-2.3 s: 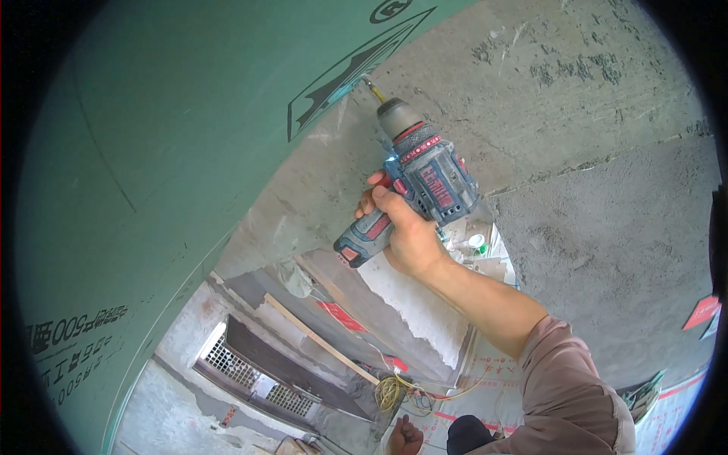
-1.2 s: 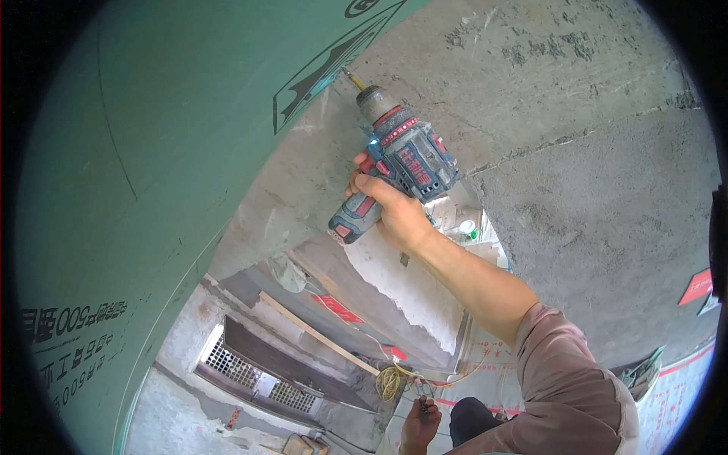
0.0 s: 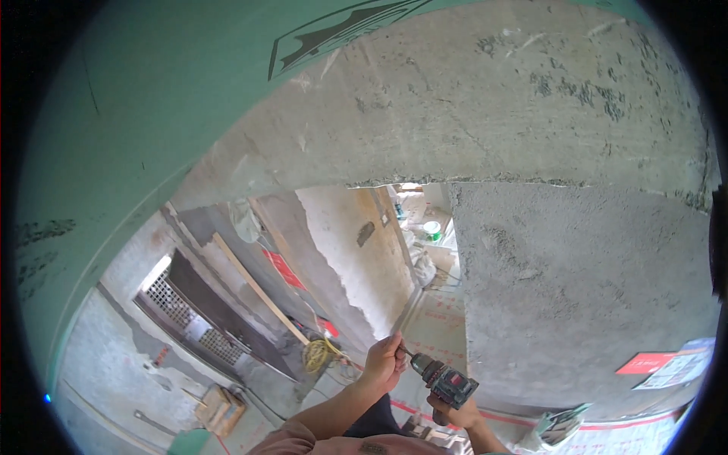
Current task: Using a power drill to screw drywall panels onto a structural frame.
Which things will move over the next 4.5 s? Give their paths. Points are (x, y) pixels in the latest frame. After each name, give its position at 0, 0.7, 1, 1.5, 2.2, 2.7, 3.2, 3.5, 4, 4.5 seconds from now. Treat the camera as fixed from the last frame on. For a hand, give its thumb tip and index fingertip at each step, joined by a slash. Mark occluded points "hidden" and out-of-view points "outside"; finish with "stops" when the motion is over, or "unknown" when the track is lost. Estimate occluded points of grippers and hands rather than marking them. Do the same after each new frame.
gray and red cordless drill: (447, 383) (335, 309) (327, 219) (310, 187) (307, 176) (305, 165) (315, 177) (366, 320) (425, 388) (362, 372)
handful of screws: hidden hidden (329, 277) (310, 233) (308, 222) (303, 213) (316, 238) (360, 339) hidden hidden
drywall screw: (403, 349) (333, 203) (298, 122) (280, 102) (279, 93) (279, 91) hidden hidden hidden hidden
left hand: (396, 332)/(401, 345) (360, 293)/(372, 297) (320, 249)/(335, 271) (295, 199)/(326, 212) (292, 186)/(327, 194) (286, 172)/(318, 187) (304, 207)/(330, 221) (372, 326)/(377, 327) (394, 354)/(401, 354) (348, 327)/(348, 329)
right hand: (428, 401)/(432, 391) (356, 311)/(360, 284) (355, 211)/(344, 191) (339, 179)/(329, 161) (335, 171)/(329, 159) (335, 157)/(333, 154) (343, 174)/(333, 152) (386, 330)/(385, 301) (410, 407)/(414, 392) (354, 394)/(357, 381)

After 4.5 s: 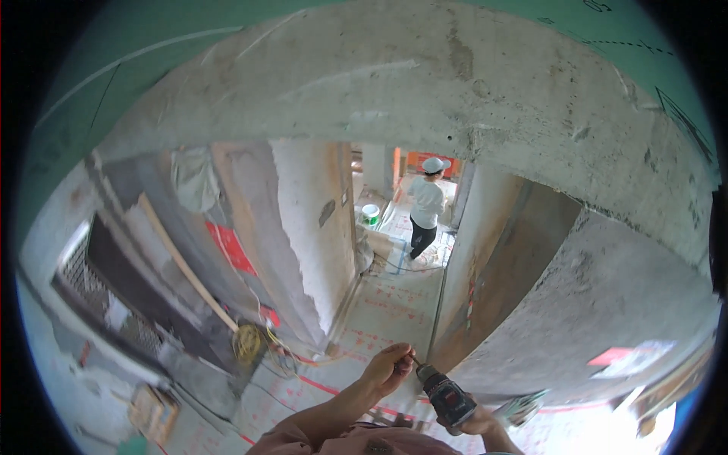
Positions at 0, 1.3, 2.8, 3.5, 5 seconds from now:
gray and red cordless drill: (447, 398) (404, 142) (407, 113) (455, 351) (452, 413)
handful of screws: hidden (402, 213) (402, 184) hidden hidden
drywall screw: (411, 356) (402, 16) (405, 0) hidden hidden
left hand: (406, 345)/(408, 349) (366, 145)/(434, 165) (370, 107)/(439, 128) (394, 343)/(396, 352) (425, 388)/(426, 396)
right hand: (446, 425)/(440, 409) (457, 154)/(460, 129) (466, 127)/(472, 105) (462, 355)/(476, 328) (442, 434)/(443, 423)

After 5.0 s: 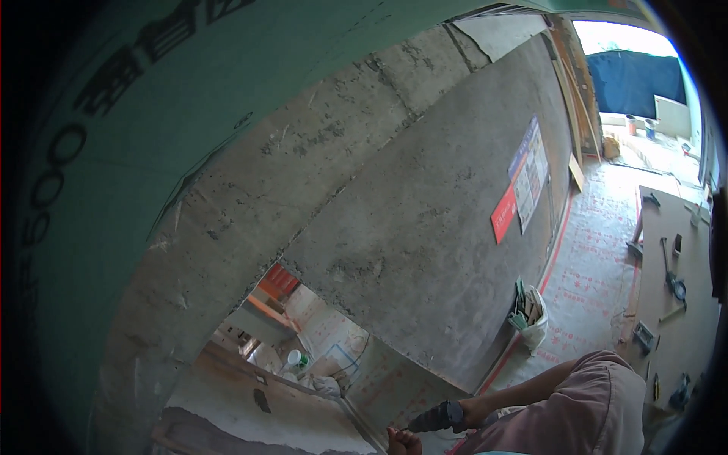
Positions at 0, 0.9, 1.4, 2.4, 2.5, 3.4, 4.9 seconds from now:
gray and red cordless drill: (438, 417) (447, 415) (491, 337) (460, 183) (457, 172) (464, 118) (445, 108)
drywall screw: hidden hidden (442, 355) (391, 128) (380, 107) (405, 25) (418, 11)
left hand: (391, 434)/(400, 435) (392, 422)/(400, 429) (432, 354)/(440, 360) (365, 353)/(375, 351) (374, 402)/(385, 403) (417, 400)/(422, 395) (426, 10)/(417, 16)
right hand: (453, 433)/(444, 427) (458, 429)/(454, 420) (500, 353)/(489, 349) (457, 200)/(434, 195) (450, 188)/(425, 181) (444, 123)/(430, 109) (435, 111)/(422, 99)

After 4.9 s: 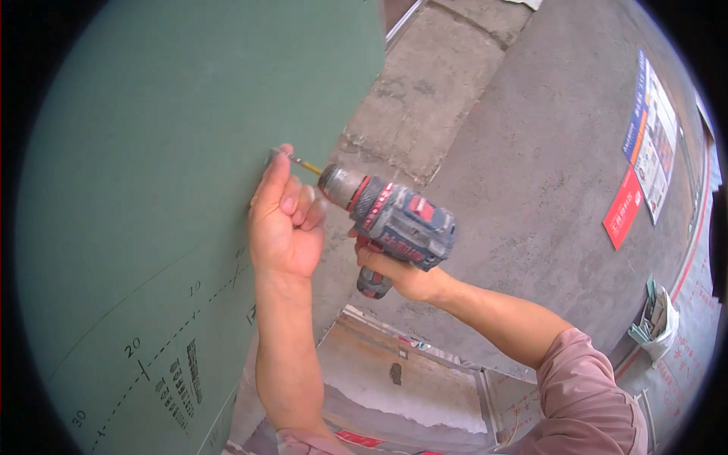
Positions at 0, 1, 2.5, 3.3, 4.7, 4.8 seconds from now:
gray and red cordless drill: (396, 222) (346, 263) (362, 241) (357, 231) (368, 218) (370, 223)
drywall screw: (281, 152) (255, 170) (270, 156) (275, 142) (273, 149) (273, 151)
left hand: (276, 159)/(288, 152) (248, 179)/(263, 175) (313, 359)/(321, 357) (411, 417)/(416, 415) (263, 184)/(277, 171) (263, 175)/(278, 164)
right hand: (360, 258)/(354, 237) (350, 286)/(336, 243) (345, 270)/(339, 267) (351, 251)/(349, 221) (359, 237)/(365, 214) (366, 238)/(370, 217)

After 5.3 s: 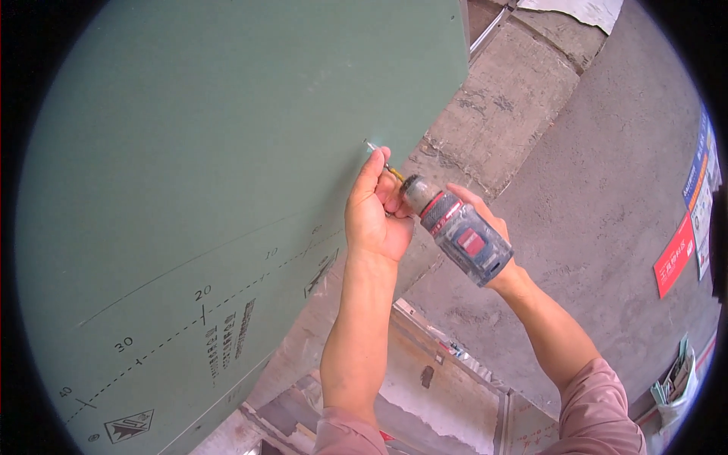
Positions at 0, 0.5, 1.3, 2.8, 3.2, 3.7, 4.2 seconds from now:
gray and red cordless drill: (461, 233) (470, 251) (462, 313) (420, 293) (428, 290) (439, 281) (445, 279)
drywall screw: (374, 149) (385, 175) (393, 245) (318, 192) (326, 188) (336, 177) (349, 178)
left hand: (373, 153)/(383, 152) (383, 178)/(393, 177) (401, 268)/(413, 268) (312, 291)/(290, 296) (324, 298)/(302, 303) (328, 300)/(306, 311) (334, 299)/(316, 307)
right hand: (446, 242)/(450, 202) (458, 268)/(455, 234) (437, 337)/(437, 327) (393, 324)/(395, 300) (406, 320)/(408, 302) (417, 311)/(415, 292) (430, 300)/(429, 272)

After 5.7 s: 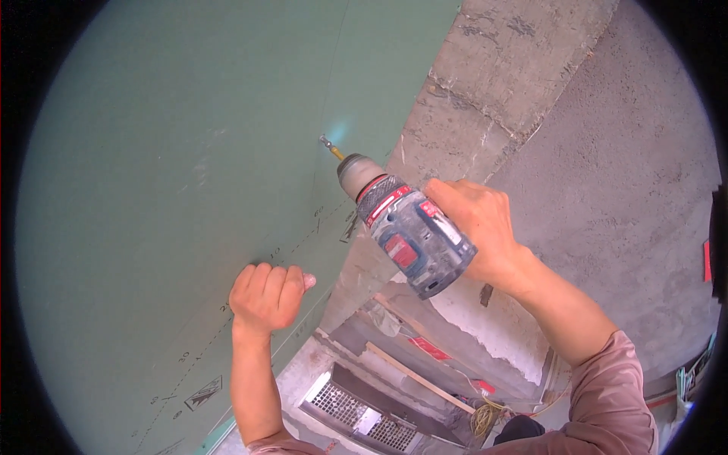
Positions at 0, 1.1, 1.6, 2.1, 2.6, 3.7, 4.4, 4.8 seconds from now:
gray and red cordless drill: (409, 230) (422, 215) (510, 306) (560, 375) (572, 372) (431, 269) (412, 270) (407, 270)
handful of screws: hidden hidden hidden hidden hidden (430, 322) (414, 318) (407, 318)
drywall screw: hidden hidden hidden hidden (531, 357) (363, 195) (345, 196) (344, 195)
left hand: (309, 269)/(289, 276) (316, 264)/(292, 273) (354, 288)/(367, 302) (529, 362)/(531, 365) (523, 355)/(528, 356) (445, 321)/(423, 276) (431, 306)/(397, 274) (424, 305)/(391, 274)
right hand: (427, 229)/(432, 206) (447, 199)/(443, 182) (516, 306)/(515, 279) (549, 400)/(554, 387) (559, 397)/(563, 386) (435, 256)/(424, 235) (416, 260)/(406, 237) (414, 261)/(406, 240)

